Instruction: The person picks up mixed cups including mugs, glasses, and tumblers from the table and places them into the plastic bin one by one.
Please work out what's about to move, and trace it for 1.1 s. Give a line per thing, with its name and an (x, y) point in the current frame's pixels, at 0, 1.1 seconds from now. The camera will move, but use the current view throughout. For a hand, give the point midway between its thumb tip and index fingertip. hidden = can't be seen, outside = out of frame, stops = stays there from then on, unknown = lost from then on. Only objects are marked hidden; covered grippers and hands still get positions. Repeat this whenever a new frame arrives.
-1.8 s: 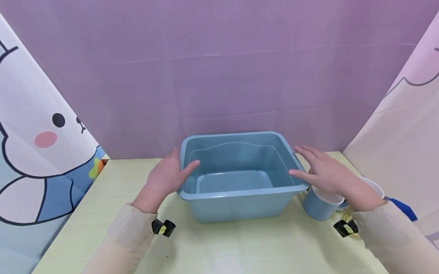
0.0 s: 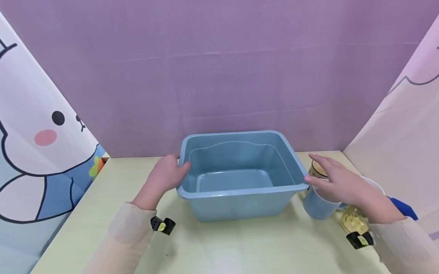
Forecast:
right hand: (307, 166) (314, 184)

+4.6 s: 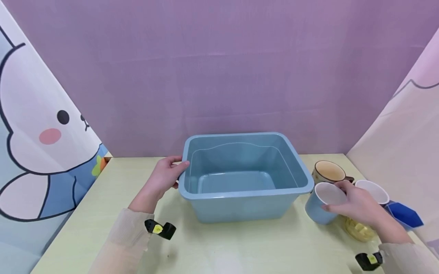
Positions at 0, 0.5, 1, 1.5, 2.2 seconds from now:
light blue mug with white interior: (325, 202) (324, 202) (324, 198) (326, 193) hidden
right hand: (328, 198) (328, 196) (327, 191) (328, 184) unknown

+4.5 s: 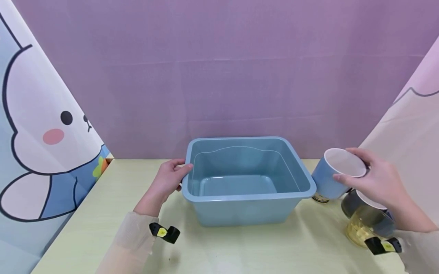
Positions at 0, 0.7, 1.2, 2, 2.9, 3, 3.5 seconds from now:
light blue mug with white interior: (338, 174) (339, 169) (340, 166) (336, 162) (327, 164) (326, 164) (322, 164)
right hand: (340, 163) (342, 158) (342, 156) (340, 153) (331, 152) (330, 152) (323, 152)

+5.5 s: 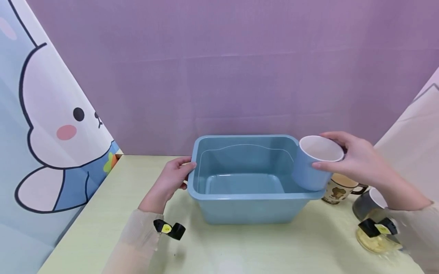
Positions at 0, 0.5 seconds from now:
light blue mug with white interior: (317, 162) (307, 162)
right hand: (316, 151) (305, 151)

